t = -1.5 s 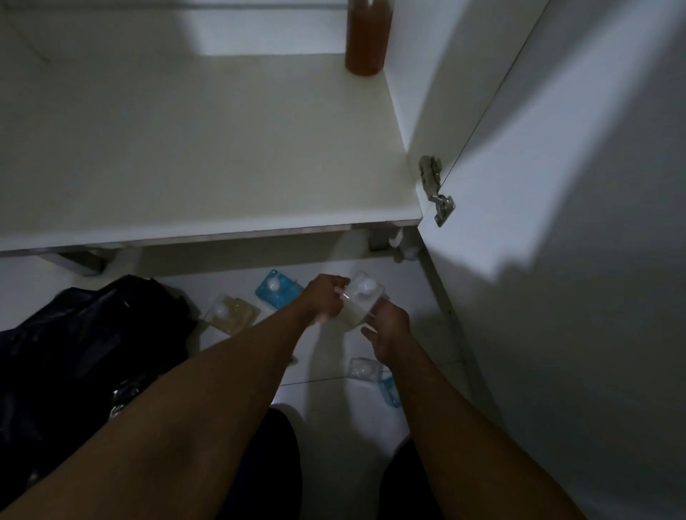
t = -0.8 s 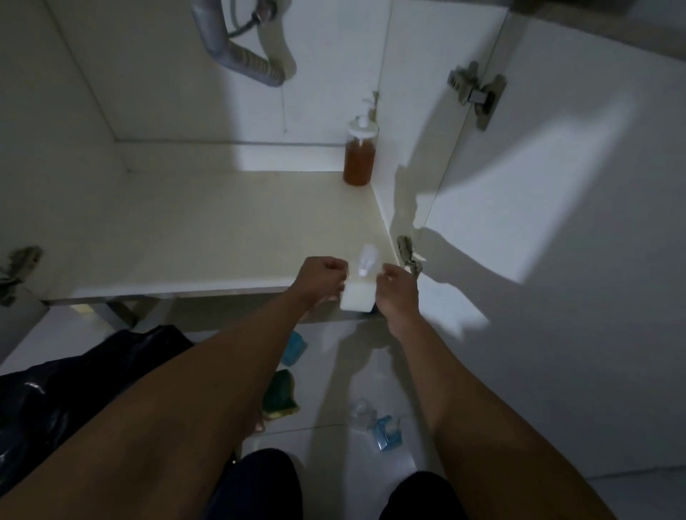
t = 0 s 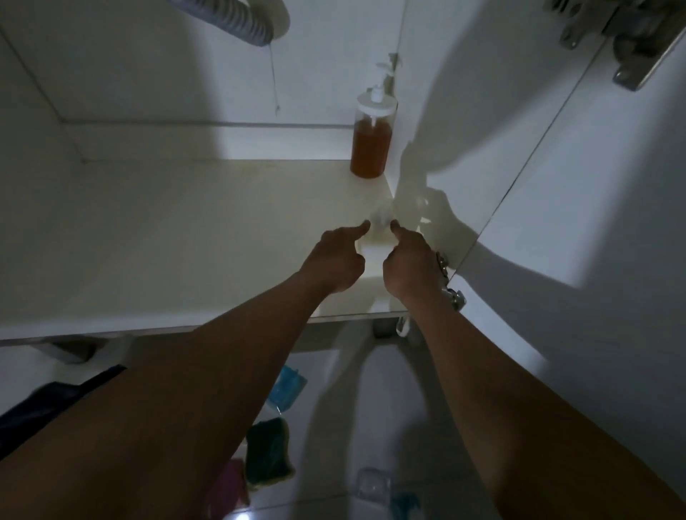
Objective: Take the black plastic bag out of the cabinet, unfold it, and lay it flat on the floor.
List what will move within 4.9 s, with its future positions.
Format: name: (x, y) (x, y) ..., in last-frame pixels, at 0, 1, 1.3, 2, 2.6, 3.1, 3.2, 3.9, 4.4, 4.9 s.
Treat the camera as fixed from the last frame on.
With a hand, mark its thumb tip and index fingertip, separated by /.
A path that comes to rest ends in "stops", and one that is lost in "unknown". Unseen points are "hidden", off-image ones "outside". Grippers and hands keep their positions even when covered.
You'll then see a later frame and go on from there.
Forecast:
white square pump bottle: (376, 244) (377, 167) stops
left hand: (353, 258)/(365, 217) (363, 172)/(374, 146) (357, 172)/(371, 142) (345, 204)/(349, 187) (356, 353)/(355, 316) (369, 511)/(358, 450) (368, 517)/(362, 458) (358, 509)/(366, 457) (239, 420)/(192, 401) (239, 424)/(205, 402)

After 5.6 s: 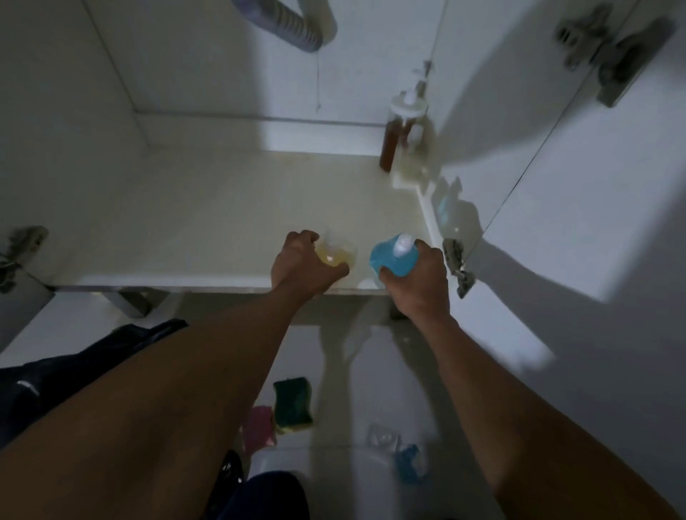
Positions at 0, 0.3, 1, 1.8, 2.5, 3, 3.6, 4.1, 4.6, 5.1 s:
small yellow soap bottle: (336, 253) (365, 227) (399, 193) (406, 185) stops
small blue soap bottle: (393, 257) (405, 239) (412, 210) (414, 204) stops
small clear pump bottle: (383, 439) (383, 439) (383, 439) (383, 439) (383, 439) (383, 439) (388, 436) (395, 282) (410, 224) (413, 221)
small blue soap bottle: (411, 463) (411, 463) (411, 463) (411, 463) (411, 463) (411, 463) (406, 453) (417, 313) (407, 256) (412, 246)
left hand: (350, 264)/(318, 235) (376, 227)/(344, 204) (404, 188)/(389, 173) (404, 180)/(392, 174) (387, 278)/(381, 265) (379, 457)/(384, 412) (371, 443)/(380, 420) (390, 293)/(384, 272) (406, 234)/(399, 221) (413, 229)/(395, 214)
right hand: (376, 267)/(401, 248) (390, 243)/(415, 233) (401, 215)/(410, 208) (406, 211)/(414, 208) (427, 296)/(431, 277) (410, 474)/(428, 453) (405, 463)/(418, 448) (417, 323)/(429, 306) (407, 251)/(417, 235) (409, 247)/(436, 219)

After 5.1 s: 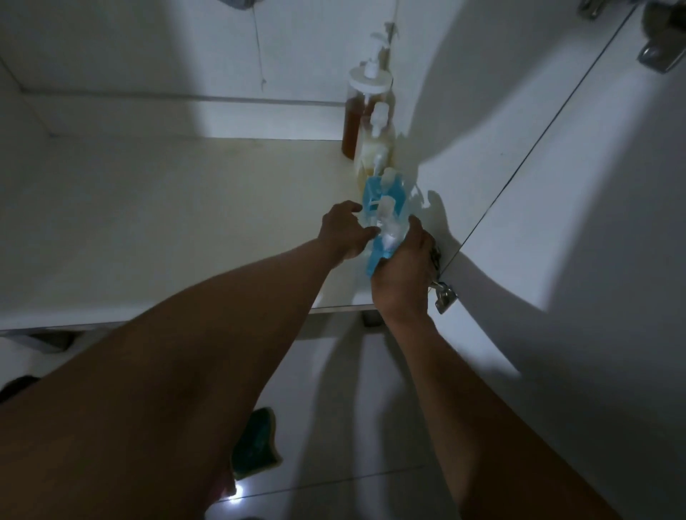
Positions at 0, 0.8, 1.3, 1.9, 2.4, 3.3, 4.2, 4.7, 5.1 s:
small clear pump bottle: (383, 218) (396, 203) (395, 198) (389, 205) stops
small blue soap bottle: (383, 251) (400, 234) (401, 227) stops
green and yellow sponge: (256, 443) (256, 443) (256, 443) (256, 443) (256, 443) (255, 438) (317, 286) (343, 262) (336, 234)
pink sponge: (214, 479) (214, 479) (214, 479) (214, 479) (214, 479) (220, 463) (260, 312) (283, 260) (293, 236)
left hand: (382, 230)/(361, 211) (393, 210)/(384, 220) (397, 210)/(379, 207) (356, 231)/(338, 224) (248, 361)/(228, 337) (210, 470)/(203, 458) (274, 335)/(254, 306) (296, 276)/(283, 258) (294, 252)/(294, 240)
right hand: (378, 255)/(408, 219) (370, 259)/(394, 236) (376, 260)/(392, 236) (380, 285)/(386, 259) (331, 381)/(349, 325) (261, 457)/(270, 449) (329, 307)/(342, 291) (336, 265)/(359, 261) (325, 252)/(339, 236)

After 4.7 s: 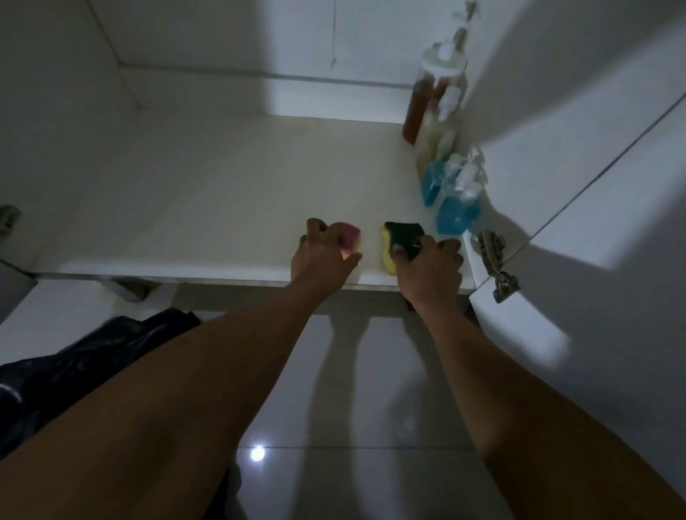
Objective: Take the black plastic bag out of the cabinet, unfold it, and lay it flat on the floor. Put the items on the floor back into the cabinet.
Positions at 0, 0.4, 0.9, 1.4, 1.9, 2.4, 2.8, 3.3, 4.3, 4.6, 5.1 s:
green and yellow sponge: (401, 246) (396, 218) (391, 165) (390, 137) stops
pink sponge: (346, 238) (354, 217) (363, 168) (367, 139) (364, 129) stops
black plastic bag: (188, 470) (188, 470) (188, 470) (188, 470) (188, 470) (188, 470) (188, 470) (188, 470) (188, 470) (188, 470) (112, 469)
left hand: (358, 255)/(346, 236) (354, 232)/(355, 220) (356, 168)/(362, 177) (362, 155)/(369, 146) (354, 160)/(366, 128) (353, 178)/(362, 153) (340, 224)/(350, 217) (261, 306)/(256, 267) (10, 512)/(3, 459) (29, 517)/outside outside
right hand: (397, 248)/(418, 246) (385, 234)/(399, 220) (390, 179)/(398, 176) (387, 159)/(390, 152) (384, 156)/(386, 146) (376, 161)/(379, 155) (384, 215)/(379, 212) (358, 298)/(347, 258) (169, 481)/(191, 464) (114, 500)/(131, 465) (41, 475)/(65, 501)

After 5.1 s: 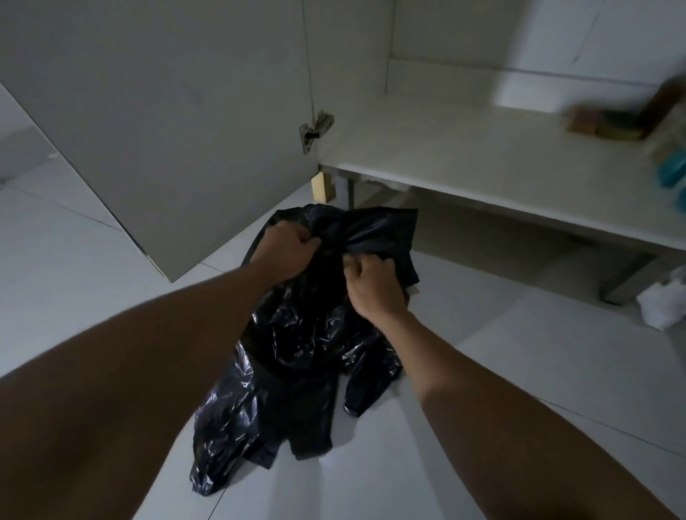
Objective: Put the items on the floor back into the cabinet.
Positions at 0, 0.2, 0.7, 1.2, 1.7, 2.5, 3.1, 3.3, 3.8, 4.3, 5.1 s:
black plastic bag: (338, 306) (354, 301) (453, 309) (583, 350) (669, 220) (553, 425) (537, 467) (537, 461) (519, 446) (511, 426) (500, 416)
left hand: (317, 238)/(309, 250) (352, 213)/(348, 231) (472, 216)/(536, 162) (589, 200)/(570, 199) (589, 142)/(584, 90) (531, 465)/(479, 422) (514, 510)/(485, 431) (564, 484)/(533, 400) (599, 490)/(570, 387) (605, 475)/(564, 371) outside/(642, 443)
right hand: (347, 253)/(350, 280) (362, 199)/(349, 228) (527, 243)/(514, 246) outside outside (567, 479)/(589, 477) (561, 462)/(567, 432) (600, 408)/(606, 398) (605, 350)/(616, 356) (642, 303)/(645, 312) (646, 338)/(636, 339)

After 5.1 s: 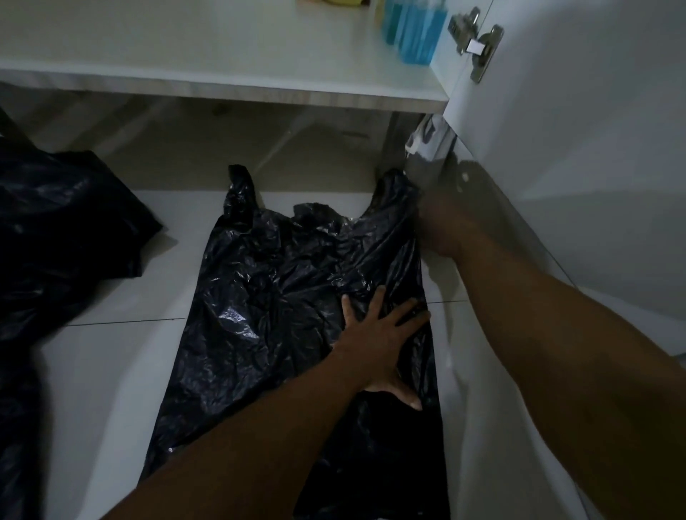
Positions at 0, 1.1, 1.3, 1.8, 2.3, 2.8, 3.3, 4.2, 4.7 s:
black plastic bag: (305, 348) (305, 346) (305, 346) (305, 349) (310, 349) (309, 361) (310, 361) (315, 348) (326, 328)
left hand: (419, 407)/(427, 307) (415, 411)/(426, 313) (414, 411)/(428, 313) (419, 411)/(437, 331) (428, 368)/(417, 288) (319, 315)/(301, 243) (292, 346)/(289, 263) (226, 192)/(217, 197) (230, 154)/(222, 164)
right hand: (412, 206)/(406, 210) (410, 155)/(423, 131) (405, 172)/(413, 156) (411, 211)/(417, 213) (409, 215)/(429, 224) (416, 267)/(426, 272) (354, 286)/(373, 256) (244, 306)/(258, 275) (247, 302)/(258, 272)

